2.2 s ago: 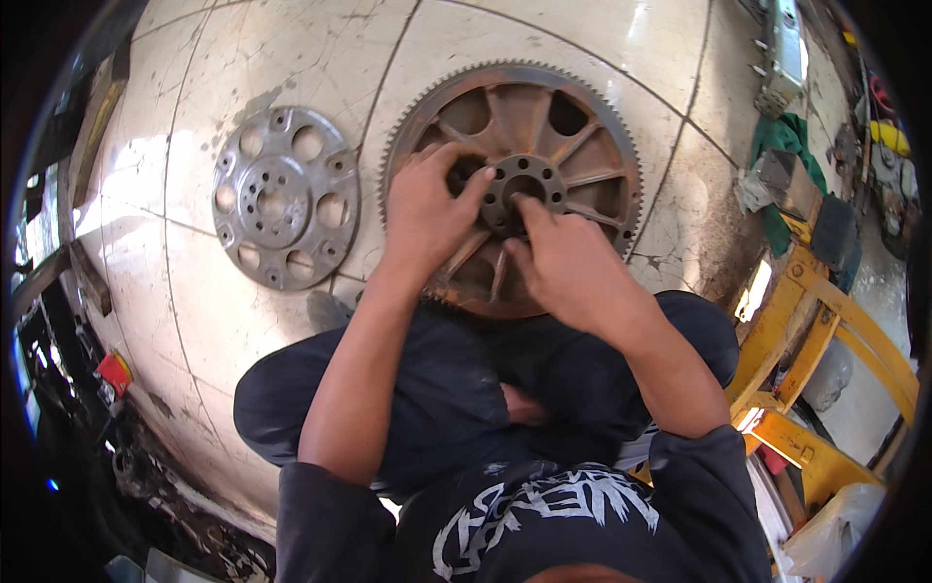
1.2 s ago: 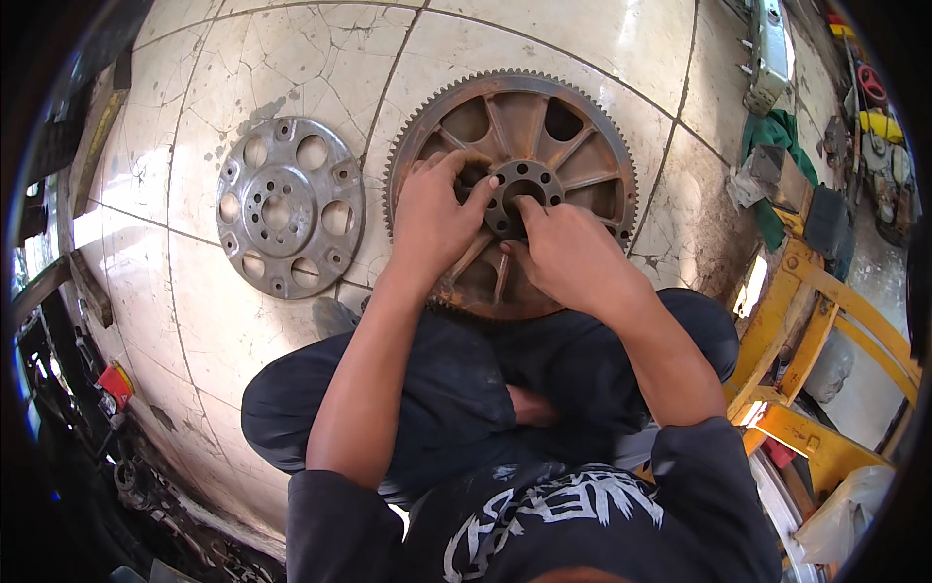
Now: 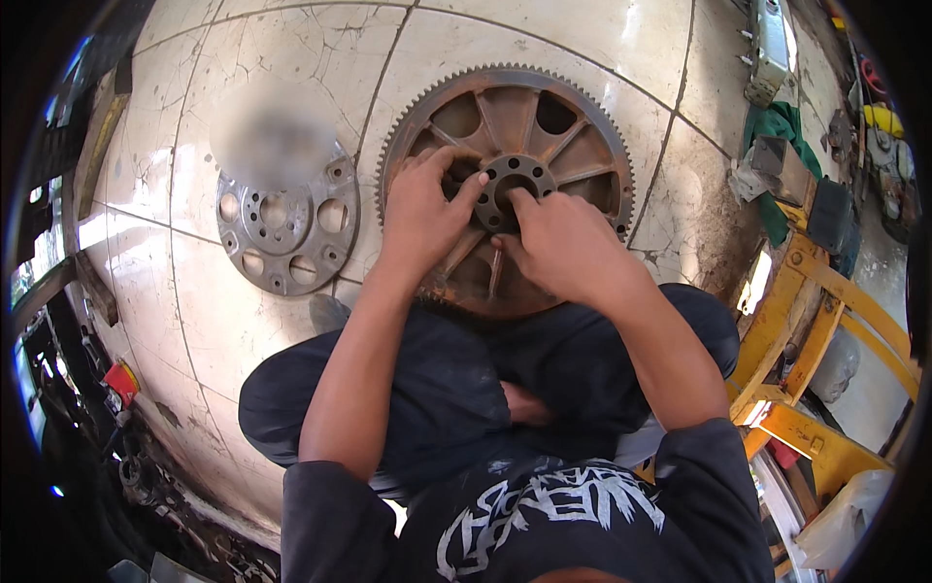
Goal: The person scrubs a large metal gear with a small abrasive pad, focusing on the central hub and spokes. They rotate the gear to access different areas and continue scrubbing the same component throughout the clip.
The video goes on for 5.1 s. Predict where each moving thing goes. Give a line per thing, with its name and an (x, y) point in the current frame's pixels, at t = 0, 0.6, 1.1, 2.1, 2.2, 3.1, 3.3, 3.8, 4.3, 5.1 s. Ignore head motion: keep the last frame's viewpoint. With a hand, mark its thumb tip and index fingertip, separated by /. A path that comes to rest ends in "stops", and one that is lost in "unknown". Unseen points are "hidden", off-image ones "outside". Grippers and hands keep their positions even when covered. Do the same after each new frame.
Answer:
right hand: (495, 241)/(521, 214) (493, 242)/(515, 210) (494, 247)/(516, 212) (484, 251)/(515, 221) (489, 247)/(520, 219) (496, 245)/(522, 217) (493, 246)/(516, 214) (493, 241)/(520, 213) (493, 239)/(519, 214) (518, 245)/(520, 214)

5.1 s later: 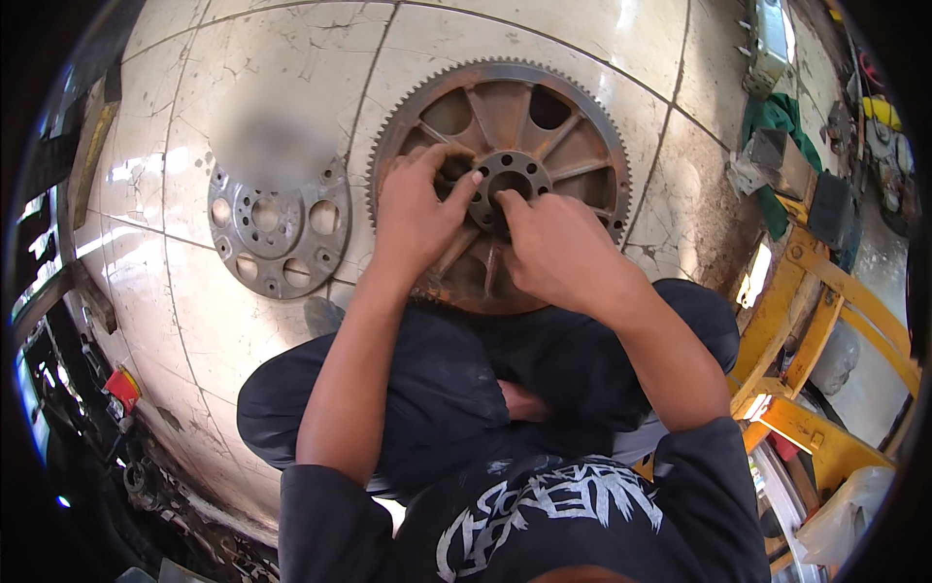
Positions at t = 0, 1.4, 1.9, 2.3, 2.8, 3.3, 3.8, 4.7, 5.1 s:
small brown abrasive pad: (501, 195) (507, 204) (509, 192) (505, 170) (500, 139) (476, 156) (498, 177) (485, 181) (490, 169)
left hand: (477, 176)/(465, 157) (478, 180)/(467, 162) (481, 178)/(469, 158) (479, 175)/(467, 152) (479, 159)/(471, 136) (481, 171)/(470, 151) (503, 186)/(499, 163) (501, 181)/(486, 177) (500, 178)/(488, 179)
right hand: (519, 241)/(520, 209) (515, 240)/(517, 215) (529, 234)/(516, 195) (515, 213)/(511, 194) (511, 152)/(501, 123) (541, 97)/(549, 69) (548, 80)/(576, 80) (538, 84)/(575, 84) (531, 82)/(569, 82)

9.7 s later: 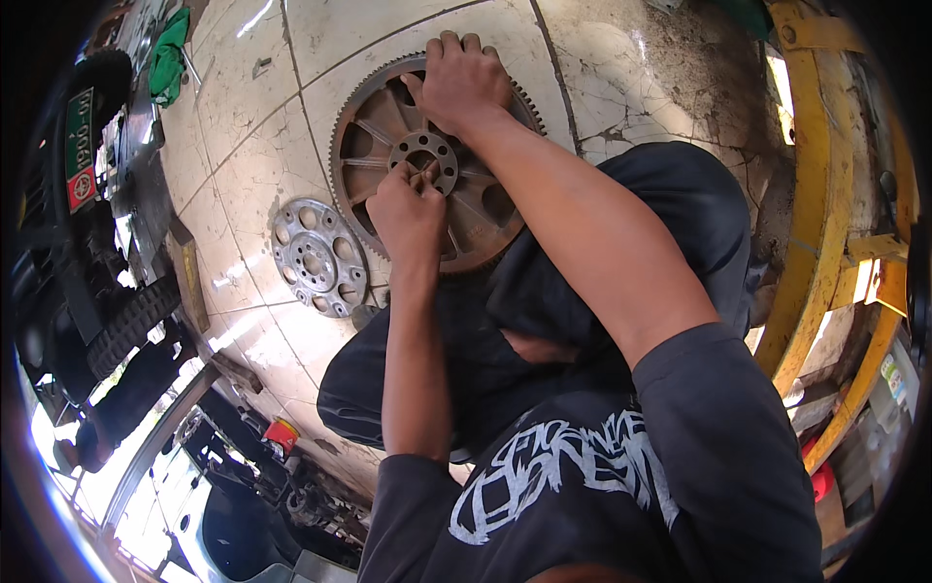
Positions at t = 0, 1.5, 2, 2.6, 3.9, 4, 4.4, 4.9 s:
small brown abrasive pad: (422, 176) (372, 153) (428, 149) (443, 161) stops
left hand: (427, 175)/(421, 170) (365, 162)/(358, 147) (391, 169)/(372, 154) (397, 173)/(358, 154) stops
right hand: (411, 76)/(443, 48) (379, 155)/(381, 144) (423, 152)/(425, 137) (439, 166)/(442, 158) (439, 151)/(443, 151) stops

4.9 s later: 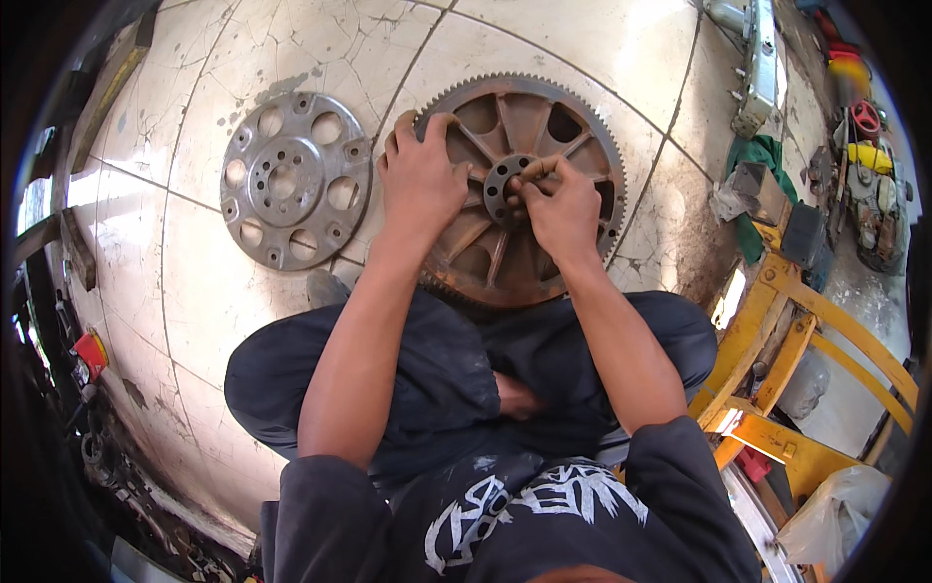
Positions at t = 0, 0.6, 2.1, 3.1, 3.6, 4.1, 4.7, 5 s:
small brown abrasive pad: (518, 187) (512, 185) (510, 194) (511, 192) (519, 184) (502, 135) (481, 126) (486, 129)
left hand: (461, 166)/(444, 118) (458, 164)/(442, 119) (457, 165)/(443, 119) (460, 164)/(444, 116) (456, 158)/(445, 119) (484, 150)/(480, 122) (466, 143)/(459, 121) (471, 137)/(459, 108)
right hand: (520, 183)/(520, 177) (519, 183)/(518, 176) (517, 200)/(509, 194) (516, 203)/(510, 197) (523, 183)/(520, 177) (533, 137)/(517, 121) (493, 133)/(503, 114) (500, 133)/(507, 115)

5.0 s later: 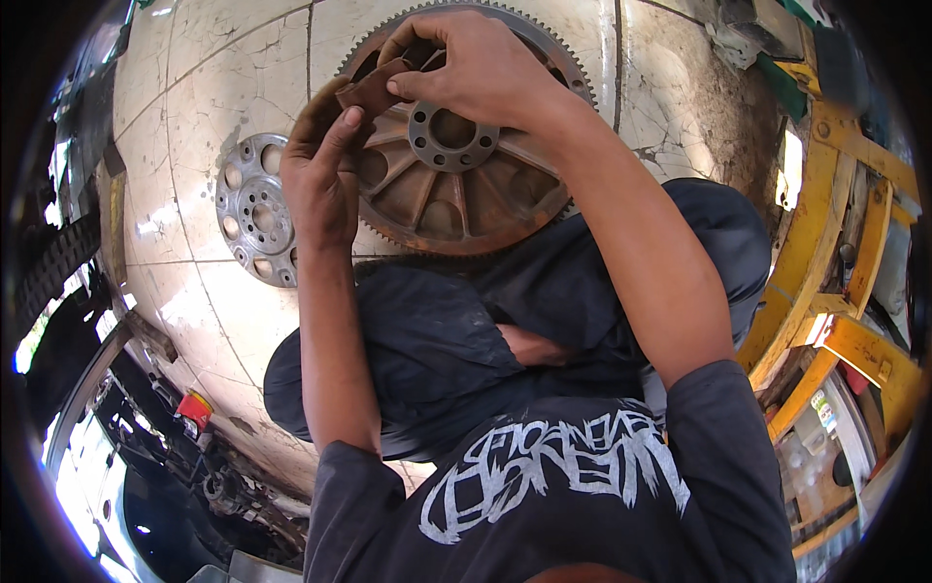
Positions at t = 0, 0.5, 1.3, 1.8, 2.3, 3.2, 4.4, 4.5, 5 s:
small brown abrasive pad: (374, 90) (373, 95) (378, 93) (386, 90) (475, 113) (452, 124) stops
left hand: (354, 111)/(343, 87) (368, 115)/(360, 94) (355, 106)/(348, 96) (370, 104)/(362, 93) (394, 101)/(348, 75) (417, 110)/(350, 79) stops
right hand: (386, 87)/(395, 63) (385, 96)/(390, 77) (385, 90)/(384, 73) (386, 102)/(397, 87) (474, 117)/(482, 129) (452, 118)/(456, 129) (452, 138)/(453, 153) (453, 147)/(460, 159) (449, 151)/(461, 159)

